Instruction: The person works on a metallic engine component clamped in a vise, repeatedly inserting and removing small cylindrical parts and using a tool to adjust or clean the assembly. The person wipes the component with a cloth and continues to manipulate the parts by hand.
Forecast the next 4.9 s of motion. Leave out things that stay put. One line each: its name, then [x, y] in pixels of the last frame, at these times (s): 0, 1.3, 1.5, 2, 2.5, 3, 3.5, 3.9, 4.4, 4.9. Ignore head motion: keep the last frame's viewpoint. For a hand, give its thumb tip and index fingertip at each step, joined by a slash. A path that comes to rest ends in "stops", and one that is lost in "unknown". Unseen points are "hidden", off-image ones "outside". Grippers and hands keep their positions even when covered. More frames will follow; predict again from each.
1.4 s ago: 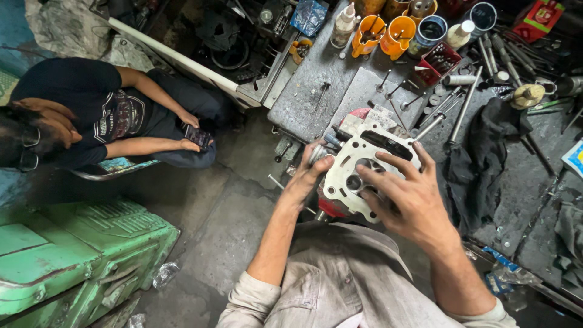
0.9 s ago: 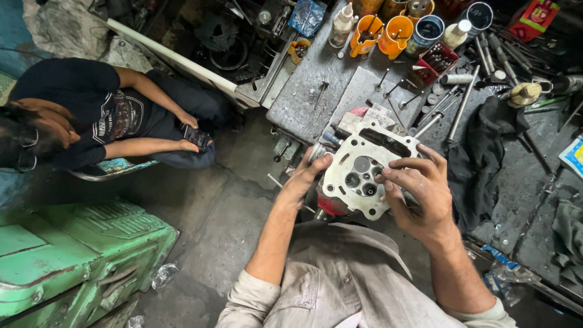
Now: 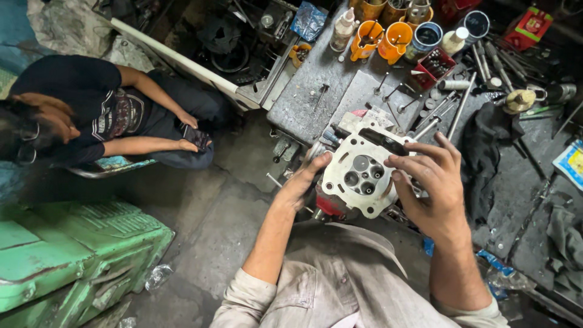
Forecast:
steel engine valve: [351, 179] [473, 109] [462, 138] [374, 166] [350, 180] [350, 180] [350, 180] [350, 180] [356, 181] [355, 180]
left hand: [326, 158]/[329, 145] [325, 182]/[312, 157] [326, 183]/[323, 162] [327, 184]/[325, 155] [324, 182]/[327, 154] [325, 181]/[328, 165] [326, 180]/[330, 163] [326, 182]/[330, 160] [329, 182]/[337, 183] [330, 183]/[336, 186]
right hand: [394, 172]/[393, 160] [472, 110]/[484, 115] [443, 145]/[481, 146] [371, 176]/[385, 166] [364, 198]/[361, 184] [362, 197]/[361, 183] [380, 191]/[377, 189] [370, 197]/[365, 193] [369, 196]/[364, 191] [363, 215]/[358, 183]

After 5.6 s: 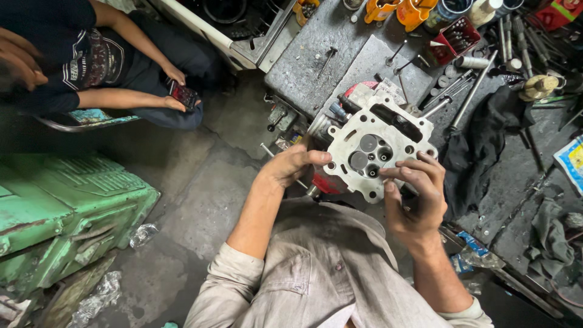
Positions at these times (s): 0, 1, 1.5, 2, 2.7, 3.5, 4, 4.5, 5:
steel engine valve: [358, 160] [358, 160] [451, 168] [534, 174] [468, 164] [477, 186] [404, 153] [401, 150] [405, 145]
black cloth rag: [479, 149] [479, 149] [479, 149] [479, 149] [479, 149] [498, 159] [479, 161] [474, 159] [476, 156]
left hand: [326, 159]/[332, 136] [326, 158]/[334, 141] [330, 159]/[330, 130] [292, 200]/[292, 178] [476, 197]/[502, 191] [476, 206]/[490, 211] [392, 173]/[417, 167] [387, 171]/[412, 164] [393, 167]/[418, 162]
right hand: [392, 178]/[408, 173] [380, 178]/[396, 163] [367, 152]/[361, 125] [557, 167]/[554, 159] [480, 171]/[463, 175] [491, 157]/[514, 153] [495, 143]/[506, 136] [473, 142]/[480, 140] [506, 124]/[525, 108]

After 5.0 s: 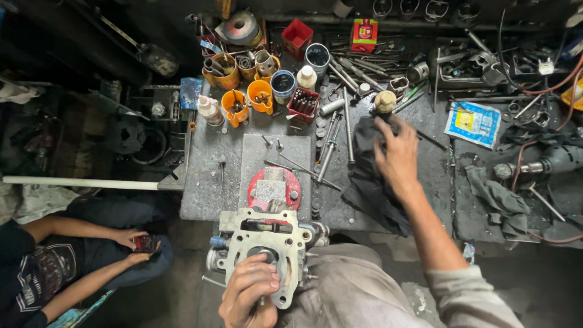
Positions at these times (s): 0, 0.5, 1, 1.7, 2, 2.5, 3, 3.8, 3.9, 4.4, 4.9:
steel engine valve: [265, 259] [263, 262] [266, 279] [323, 308] [312, 321] outside outside outside outside outside [298, 326]
left hand: [266, 285]/[271, 281] [266, 281]/[271, 282] [268, 273]/[263, 276] [319, 323]/outside outside outside outside outside outside outside outside
right hand: [376, 143]/[378, 125] [374, 123]/[378, 104] [446, 171]/[371, 157] [393, 255]/[336, 269] [398, 283]/[333, 265] [332, 297]/[316, 256] [367, 321]/[329, 296] outside/[331, 304] outside/[329, 305] outside/[334, 317] [335, 311]/[324, 296]

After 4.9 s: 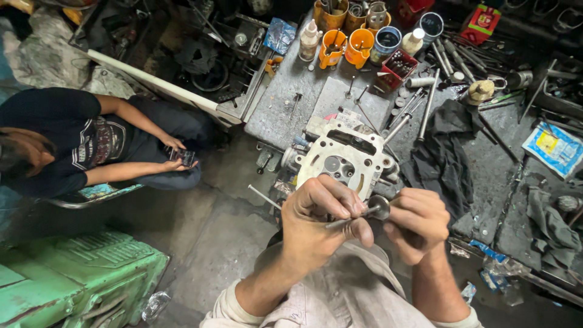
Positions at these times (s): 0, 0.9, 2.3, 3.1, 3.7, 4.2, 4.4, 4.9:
steel engine valve: [364, 213] [368, 216] [375, 221] [369, 220] [377, 218] [373, 215] [378, 219] [377, 220]
left hand: [368, 227]/[340, 214] [370, 224]/[343, 216] [373, 224]/[367, 224] [374, 226]/[351, 215] [373, 223]/[365, 220] [365, 217]/[356, 222] [368, 220]/[360, 225] [372, 221]/[362, 223]
right hand: [388, 227]/[387, 206] [402, 234]/[395, 203] [390, 228]/[388, 200] [396, 230]/[394, 205] [385, 237]/[394, 191] [393, 220]/[389, 185] [384, 235]/[391, 196] [398, 226]/[398, 201]

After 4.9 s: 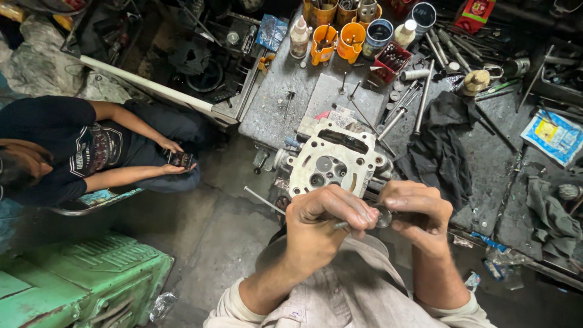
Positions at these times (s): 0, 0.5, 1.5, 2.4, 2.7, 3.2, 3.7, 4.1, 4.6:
steel engine valve: [372, 220] [366, 215] [369, 217] [360, 211] [364, 213] [367, 212] [367, 209] [363, 211] [363, 216]
left hand: [366, 221]/[356, 223] [365, 217]/[346, 210] [364, 219]/[349, 209] [364, 220]/[340, 207] [362, 218]/[347, 207] [359, 209]/[352, 210] [360, 207]/[353, 208] [360, 212]/[349, 206] [356, 214]/[343, 214]
right hand: [393, 225]/[392, 200] [393, 228]/[392, 203] [388, 230]/[384, 202] [391, 230]/[389, 202] [385, 227]/[387, 198] [383, 227]/[385, 197] [388, 228]/[390, 201] [388, 229]/[393, 190] [382, 229]/[375, 212]

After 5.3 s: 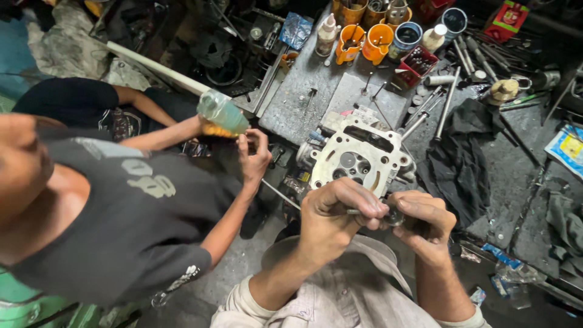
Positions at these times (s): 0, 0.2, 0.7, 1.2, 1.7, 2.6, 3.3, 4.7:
steel engine valve: [381, 215] [377, 210] [381, 211] [380, 210] [375, 207] [358, 224] [371, 161] [335, 182]
left hand: [377, 214]/[367, 211] [375, 213]/[362, 205] [379, 214]/[370, 211] [369, 205]/[370, 209] [378, 213]/[360, 199] [361, 247]/[361, 246] [309, 204]/[309, 205] [314, 171]/[316, 154]
right hand: [396, 231]/[401, 202] [397, 228]/[404, 203] [395, 224]/[402, 198] [394, 222]/[397, 197] [397, 222]/[401, 199] [373, 226]/[390, 213] [368, 170]/[392, 156] [346, 203]/[348, 193]

